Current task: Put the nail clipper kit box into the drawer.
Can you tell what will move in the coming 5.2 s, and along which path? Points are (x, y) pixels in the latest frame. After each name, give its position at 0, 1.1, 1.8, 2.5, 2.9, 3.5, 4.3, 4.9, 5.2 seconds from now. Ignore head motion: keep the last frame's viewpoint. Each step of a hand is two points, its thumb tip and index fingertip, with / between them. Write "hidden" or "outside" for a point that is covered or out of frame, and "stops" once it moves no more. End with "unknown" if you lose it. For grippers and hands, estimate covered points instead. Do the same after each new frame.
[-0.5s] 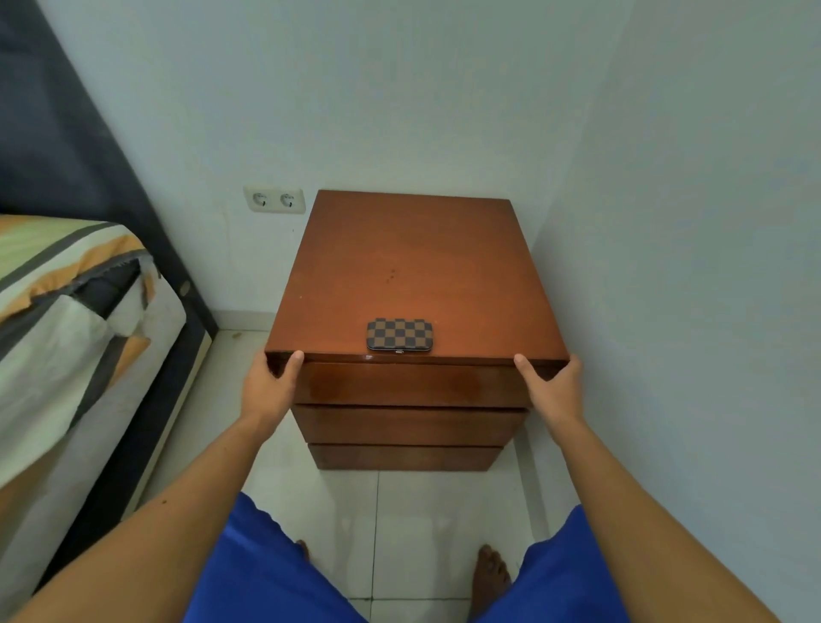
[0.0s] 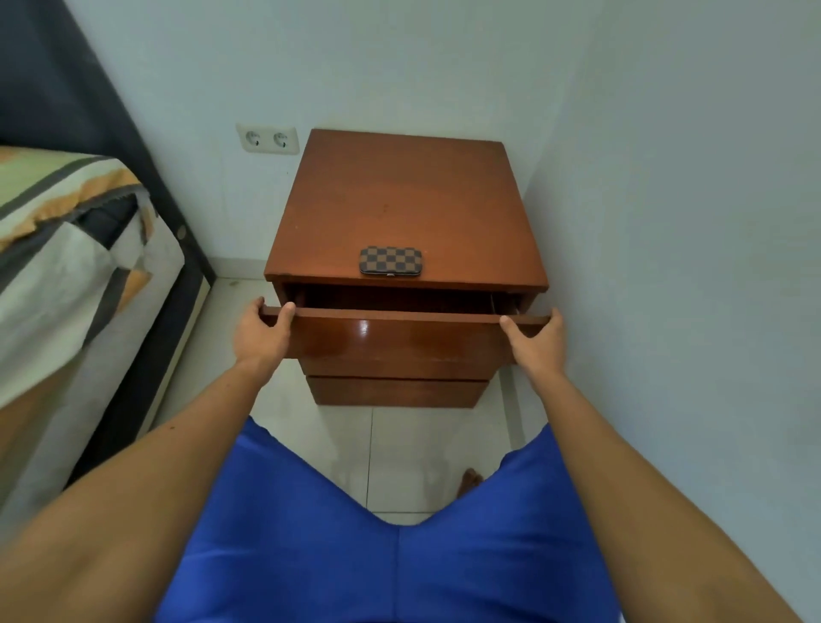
checkered nail clipper kit box: (390, 261) (390, 261) (390, 261) (390, 328) (392, 358) (384, 340) hidden hidden hidden
wooden top drawer: (400, 335) (398, 407) (390, 376) (390, 376) (390, 376) (390, 376) (390, 313) (395, 304) (395, 304)
left hand: (290, 303)/(261, 298) (285, 340)/(249, 318) (354, 236)/(335, 209) (361, 238)/(341, 214) stops
right hand: (503, 316)/(556, 309) (502, 369)/(558, 340) (395, 273)/(411, 231) (396, 346)/(395, 309) (398, 377)/(395, 341) (391, 394)/(395, 307) (395, 310)/(411, 266) (395, 252)/(413, 240) (409, 239)/(439, 219)

